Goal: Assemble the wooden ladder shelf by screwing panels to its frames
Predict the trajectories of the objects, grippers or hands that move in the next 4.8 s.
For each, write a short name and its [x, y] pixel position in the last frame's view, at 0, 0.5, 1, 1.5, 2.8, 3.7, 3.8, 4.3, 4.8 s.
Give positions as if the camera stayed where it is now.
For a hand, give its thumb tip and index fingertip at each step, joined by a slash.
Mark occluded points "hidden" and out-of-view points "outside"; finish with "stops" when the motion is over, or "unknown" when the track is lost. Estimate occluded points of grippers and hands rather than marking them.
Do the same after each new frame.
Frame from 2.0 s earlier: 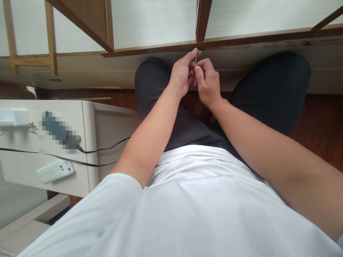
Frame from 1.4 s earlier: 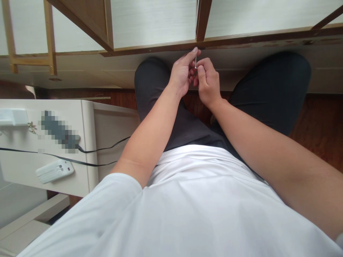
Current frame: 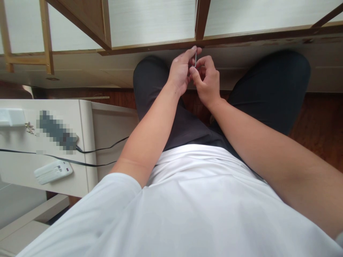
left hand: [186, 46]/[190, 48] [188, 45]/[192, 48] [194, 45]/[193, 47] [193, 45]/[195, 49] [193, 44]/[193, 47] [192, 44]/[193, 47] [191, 45]/[193, 47] [191, 46]/[192, 48] [195, 41]/[193, 51]
right hand: [195, 72]/[192, 67] [193, 70]/[193, 66] [198, 66]/[192, 67] [201, 65]/[192, 68] [199, 64]/[192, 68] [195, 67]/[193, 68] [193, 69]/[194, 68] [192, 68]/[195, 69] [187, 70]/[191, 69]

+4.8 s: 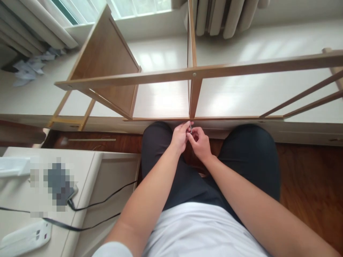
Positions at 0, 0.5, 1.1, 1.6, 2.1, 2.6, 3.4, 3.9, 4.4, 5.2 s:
right hand: [187, 134]/[190, 133] [187, 134]/[190, 133] [188, 133]/[191, 133] [189, 132]/[190, 133] [190, 132]/[190, 133] stops

